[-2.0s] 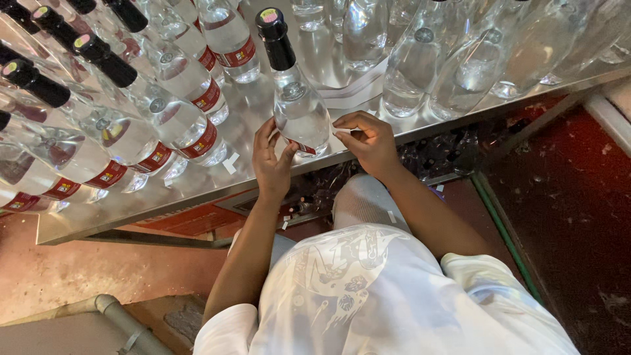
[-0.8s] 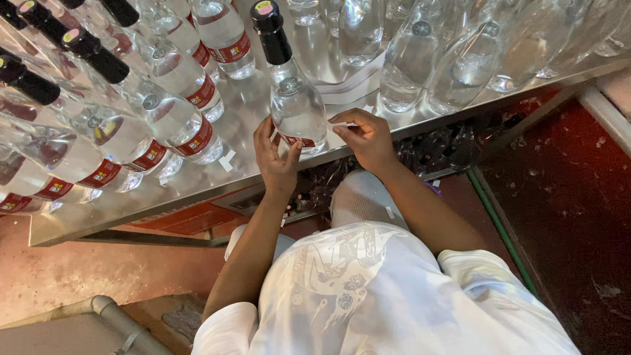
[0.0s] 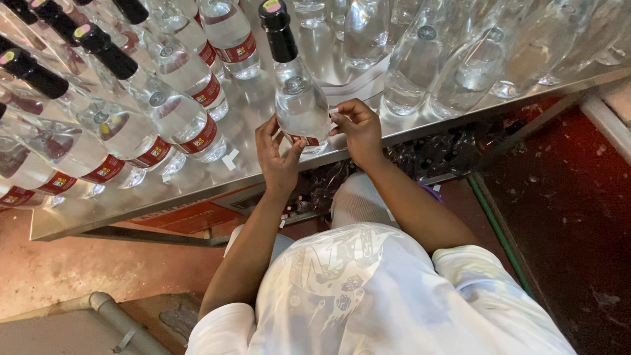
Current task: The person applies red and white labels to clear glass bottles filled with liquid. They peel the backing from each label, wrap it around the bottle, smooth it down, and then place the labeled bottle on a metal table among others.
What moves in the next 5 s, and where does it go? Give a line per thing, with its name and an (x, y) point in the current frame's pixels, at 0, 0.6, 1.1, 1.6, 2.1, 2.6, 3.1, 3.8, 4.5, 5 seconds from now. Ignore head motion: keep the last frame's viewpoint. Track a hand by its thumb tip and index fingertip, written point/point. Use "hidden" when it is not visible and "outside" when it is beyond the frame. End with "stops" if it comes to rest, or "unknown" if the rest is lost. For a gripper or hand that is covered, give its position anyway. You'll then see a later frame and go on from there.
clear glass bottle with black cap: (299, 97) (300, 98) (300, 98) (301, 98) (300, 98) (298, 99) (293, 99) (293, 108) stops
left hand: (306, 139)/(275, 115) (306, 139)/(277, 116) (305, 141)/(276, 116) (305, 140)/(276, 114) (306, 140)/(278, 115) (302, 141)/(276, 115) (294, 141)/(278, 133) (286, 147)/(280, 142) (294, 153)/(297, 147) (308, 151)/(295, 139)
right hand: (333, 115)/(336, 109) (331, 126)/(331, 116) (325, 142)/(323, 139) (341, 130)/(344, 132) (316, 132)/(335, 126) (343, 114)/(345, 102) (252, 44)/(268, 52) (253, 43)/(277, 56) stops

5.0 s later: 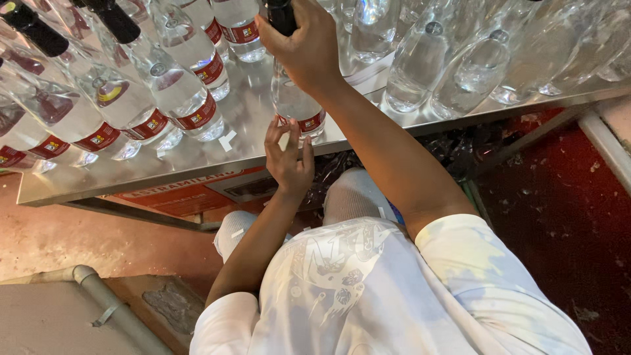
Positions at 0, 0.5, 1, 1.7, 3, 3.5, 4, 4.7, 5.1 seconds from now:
clear glass bottle with black cap: (297, 85) (294, 82) (238, 39) (231, 20) stops
red and white label: (304, 123) (301, 122) (246, 71) (243, 55) stops
clear glass bottle with black cap: hidden hidden hidden hidden outside (313, 13) (311, 72) (312, 80) (310, 80)
red and white label: hidden hidden hidden hidden (319, 66) (328, 102) (396, 17) (372, 8) (329, 39)
left hand: (306, 136)/(294, 122) (313, 147)/(305, 131) (294, 121)/(263, 89) (292, 109)/(281, 86) outside outside outside (308, 75)/(304, 42) (326, 103)/(284, 74)
right hand: (261, 18)/(280, 33) (260, 15)/(272, 24) outside (340, 141)/(348, 141) (342, 65)/(333, 60) (350, 111)/(348, 103) (408, 65)/(407, 59) (380, 58)/(386, 42) (350, 83)/(343, 69)

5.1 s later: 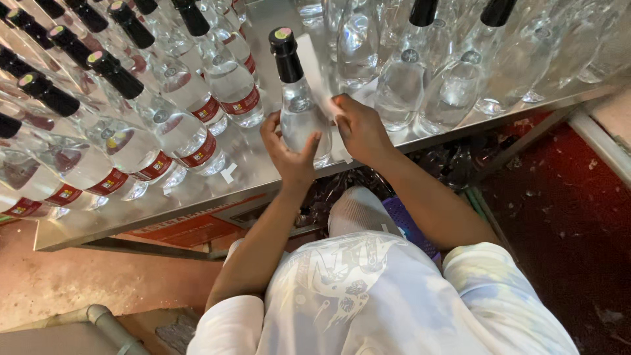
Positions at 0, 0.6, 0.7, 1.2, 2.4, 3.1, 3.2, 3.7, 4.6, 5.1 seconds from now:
red and white label: (317, 79) (294, 100) (297, 114) (305, 146) (305, 154) stops
left hand: (319, 137)/(278, 113) (274, 125)/(272, 113) (272, 135)/(266, 127) (285, 151)/(278, 150) (307, 155)/(278, 129) stops
right hand: (340, 115)/(333, 104) (326, 102)/(317, 102) (334, 112)/(329, 107) (339, 141)/(343, 138) (342, 137)/(335, 138) (338, 132)/(338, 129) (337, 135)/(339, 133) (342, 131)/(342, 132) (331, 143)/(338, 137) (332, 130)/(333, 128)

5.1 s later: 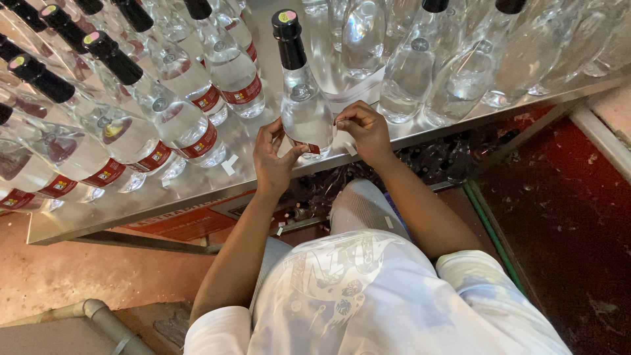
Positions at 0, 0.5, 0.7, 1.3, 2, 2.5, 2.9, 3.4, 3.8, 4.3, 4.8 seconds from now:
left hand: (309, 146)/(283, 118) (309, 147)/(284, 120) (310, 147)/(284, 119) (309, 146)/(283, 119) (308, 145)/(280, 119) (308, 144)/(280, 118) (310, 145)/(276, 114) (325, 155)/(284, 110) (329, 153)/(283, 117) (332, 154)/(285, 119) (338, 172)/(286, 117)
right hand: (335, 122)/(337, 119) (331, 132)/(335, 123) (329, 135)/(335, 125) (331, 136)/(335, 117) (334, 140)/(339, 142) (343, 155)/(346, 148) (334, 139)/(335, 141) (339, 145)/(332, 143) (352, 140)/(359, 143) (333, 149)/(345, 152) (331, 160)/(333, 161)

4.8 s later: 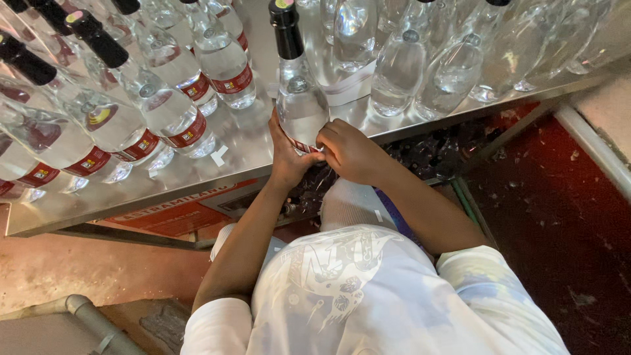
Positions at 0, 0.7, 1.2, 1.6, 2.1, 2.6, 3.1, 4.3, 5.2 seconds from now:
red and white label: (304, 146) (311, 142) (309, 141) (311, 134) stops
left hand: (329, 162)/(276, 105) (323, 162)/(273, 103) (323, 147)/(264, 112) (286, 148)/(280, 133) (278, 142)/(276, 141) (290, 140)/(284, 135) (274, 139)/(268, 138) (271, 147)/(265, 143) (285, 135)/(275, 135)
right hand: (322, 148)/(323, 150) (331, 120)/(339, 119) (270, 68)/(275, 48) (269, 62)/(279, 54) (267, 63)/(282, 53) (267, 62)/(280, 50) (264, 60)/(276, 48) (266, 60)/(269, 33) (266, 61)/(271, 34)

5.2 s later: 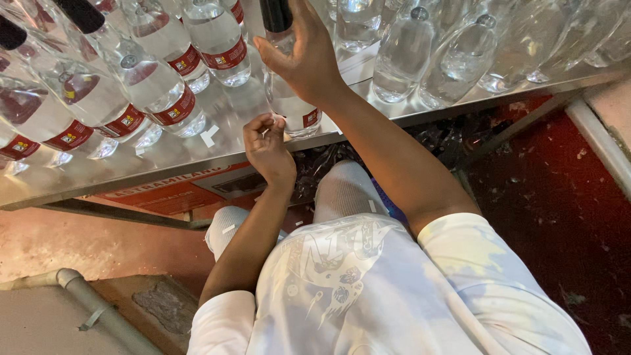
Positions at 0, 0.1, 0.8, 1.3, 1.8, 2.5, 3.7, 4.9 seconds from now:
scrap of white backing paper: (279, 119) (282, 121) hidden hidden (304, 139) (341, 204) stops
left hand: (281, 119)/(269, 119) (282, 120)/(275, 121) (290, 127)/(293, 120) (292, 147)/(307, 146) (297, 144)/(305, 145) (288, 132)/(288, 136) (293, 130)/(299, 133) (293, 126)/(297, 131)
right hand: (258, 38)/(264, 7) (259, 39)/(265, 10) (260, 41)/(271, 24) (262, 40)/(271, 22) (262, 40)/(269, 13) (260, 38)/(266, 10) (255, 39)/(261, 12) (252, 38)/(256, 7)

